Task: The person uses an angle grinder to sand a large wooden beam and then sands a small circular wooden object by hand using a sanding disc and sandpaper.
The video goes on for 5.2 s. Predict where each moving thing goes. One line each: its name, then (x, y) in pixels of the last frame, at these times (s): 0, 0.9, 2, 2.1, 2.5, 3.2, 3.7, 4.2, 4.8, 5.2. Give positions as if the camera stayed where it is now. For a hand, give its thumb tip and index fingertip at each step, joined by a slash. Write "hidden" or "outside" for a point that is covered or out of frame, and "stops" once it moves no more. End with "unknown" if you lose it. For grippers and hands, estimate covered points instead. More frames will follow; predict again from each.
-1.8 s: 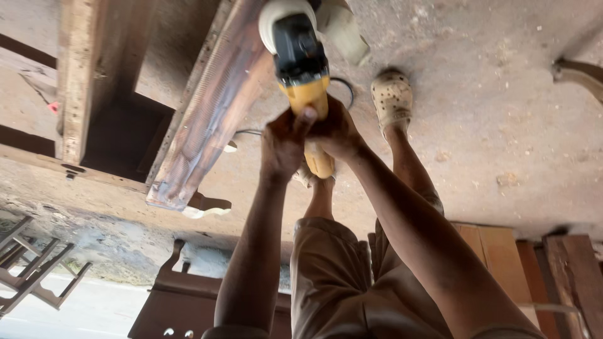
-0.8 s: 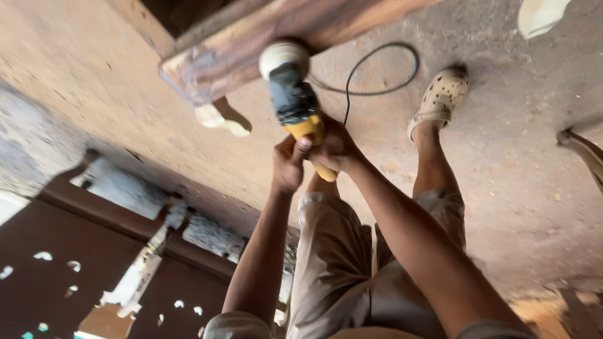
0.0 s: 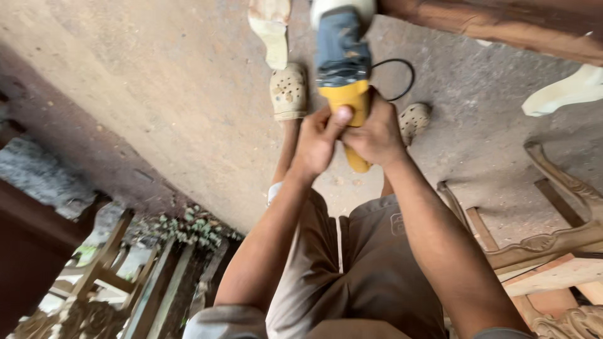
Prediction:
yellow angle grinder: (346, 87) (469, 99) (462, 70) (489, 74) (570, 100) (436, 70) (539, 89) (466, 84) (418, 54) (454, 52)
round grinder sanding pad with dark back: (341, 9) (471, 32) outside outside (585, 31) hidden hidden (459, 15) outside outside
left hand: (347, 110)/(352, 110) (474, 123)/(453, 123) (461, 90)/(460, 96) (488, 93)/(480, 99) (589, 115)/(529, 135) (442, 88)/(433, 96) (550, 102)/(522, 103) (474, 103)/(445, 101) (425, 72)/(422, 80) (472, 75)/(443, 87)
right hand: (339, 125)/(348, 96) (444, 133)/(442, 116) (435, 107)/(445, 83) (457, 107)/(467, 87) (541, 127)/(538, 103) (426, 112)/(425, 83) (514, 117)/(519, 96) (448, 117)/(440, 105) (406, 98)/(407, 68) (433, 80)/(424, 64)

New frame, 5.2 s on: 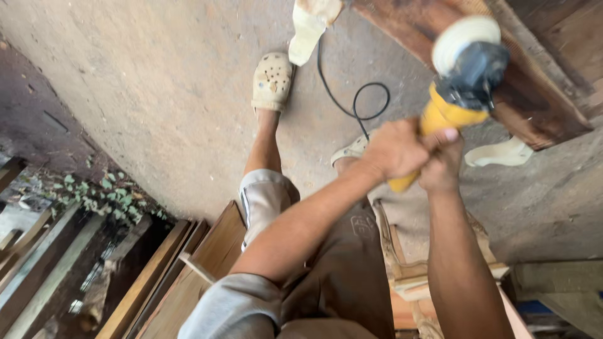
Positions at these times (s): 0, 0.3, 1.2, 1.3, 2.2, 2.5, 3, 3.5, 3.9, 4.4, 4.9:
yellow angle grinder: (449, 108) (377, 69) (454, 141) (432, 127) (500, 175) (511, 172) (505, 161) (504, 158) (505, 168) (496, 164) (495, 169)
round grinder sanding pad with dark back: (464, 42) (467, 57) (477, 91) (456, 69) (525, 133) (532, 129) (545, 122) (544, 122) (542, 131) (534, 130) (532, 137)
left hand: (461, 133)/(427, 131) (384, 78)/(375, 87) (460, 161)/(421, 151) (409, 145)/(388, 122) (408, 64)/outside (416, 62)/outside (403, 62)/outside (407, 65)/outside (405, 61)/outside (398, 57)/outside (398, 58)/outside
right hand: (429, 126)/(425, 110) (368, 102)/(374, 71) (429, 161)/(429, 150) (405, 155)/(409, 138) (482, 189)/(489, 172) (496, 177)/(491, 169) (493, 181)/(481, 165) (495, 178)/(484, 162) (500, 188)/(485, 168) (488, 183)/(477, 164) (488, 184)/(475, 169)

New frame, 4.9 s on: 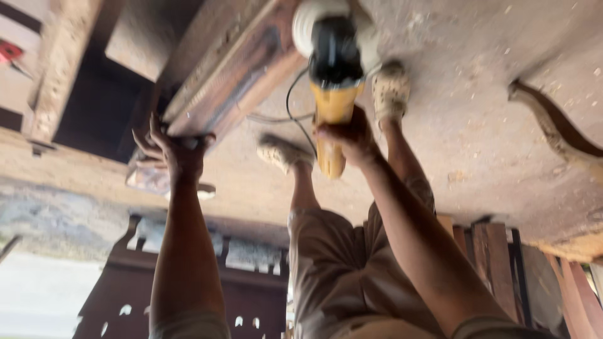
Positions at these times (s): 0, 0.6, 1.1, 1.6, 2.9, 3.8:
yellow angle grinder: (334, 92) (325, 99) (325, 88) (301, 101) (301, 103) (301, 107)
round grinder sanding pad with dark back: (316, 26) (305, 36) (296, 25) (265, 45) (265, 52) (251, 76)
left hand: (217, 141)/(152, 116) (220, 136)/(153, 111) (222, 134)/(156, 110) (227, 137)/(162, 110) stops
right hand: (320, 133)/(317, 121) (311, 137)/(311, 126) (318, 128)/(325, 99) (297, 135)/(303, 111) (299, 139)/(302, 114) (301, 142)/(304, 118)

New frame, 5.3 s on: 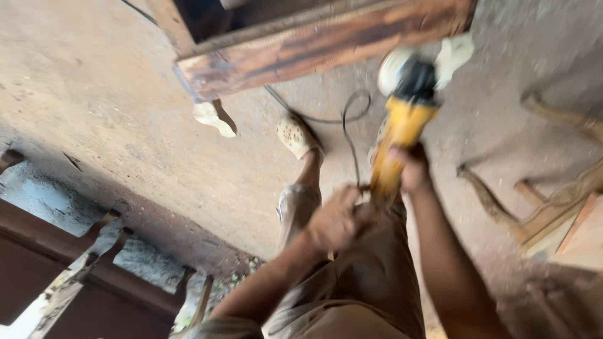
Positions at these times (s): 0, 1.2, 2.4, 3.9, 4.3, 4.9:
yellow angle grinder: (403, 122) (565, 228) (40, 226) hidden hidden hidden
round grinder sanding pad with dark back: (396, 71) (568, 181) outside hidden hidden hidden
left hand: (366, 221)/(375, 204) (397, 292)/(387, 279) outside/(79, 332) outside outside unknown
right hand: (393, 150)/(386, 138) (586, 218)/(539, 207) outside/(24, 196) unknown

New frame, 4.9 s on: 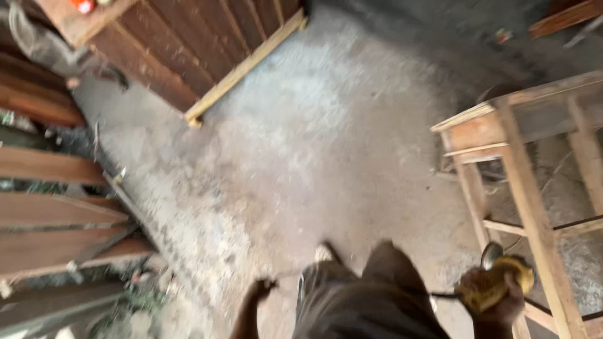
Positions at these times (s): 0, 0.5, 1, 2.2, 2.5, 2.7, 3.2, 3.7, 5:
yellow angle grinder: (495, 281) (439, 122) (360, 5) outside outside outside outside hidden outside
round grinder sanding pad with dark back: (491, 255) (423, 100) outside outside outside outside outside outside outside
left hand: (284, 279)/(278, 283) (284, 214)/(280, 221) (243, 160)/(240, 166) (181, 14)/(162, 26) outside outside outside outside outside
right hand: (508, 272)/(480, 262) (448, 113)/(433, 120) outside/(351, 10) outside outside/(158, 4) outside/(156, 12) outside outside outside

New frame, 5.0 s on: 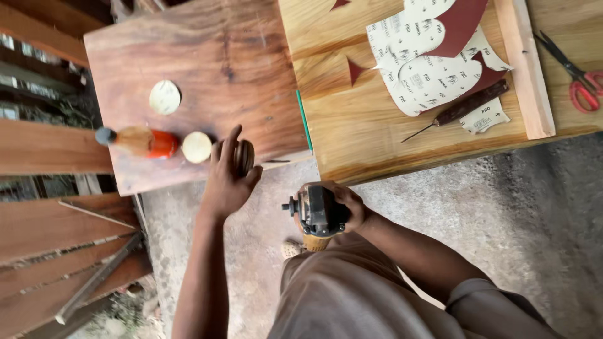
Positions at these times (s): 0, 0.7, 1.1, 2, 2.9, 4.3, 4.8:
yellow angle grinder: (318, 215) (212, 196) (132, 222) (121, 116) (114, 146) stops
round grinder sanding pad with dark back: (244, 157) (262, 110) stops
bottle with orange label and black cap: (141, 141) (141, 141) (141, 141) (208, 37) (194, 46) stops
small pale yellow round disc: (197, 147) (197, 147) (197, 147) (197, 147) (223, 151) (229, 177) (229, 172)
sandpaper circle, red with white printed back: (165, 97) (165, 97) (165, 97) (165, 97) (189, 98) (215, 197) (210, 190)
left hand: (259, 171)/(240, 127) (253, 232)/(225, 169) (186, 237)/(153, 201) (168, 144)/(130, 127) (208, 85)/(196, 73) (225, 215)/(218, 188) (226, 208)/(215, 183)
right hand: (344, 193)/(302, 193) (263, 154)/(226, 160) (178, 165)/(177, 142) (220, 61)/(224, 30) (230, 163)/(226, 125) (238, 197)/(234, 145) (238, 186)/(242, 141)

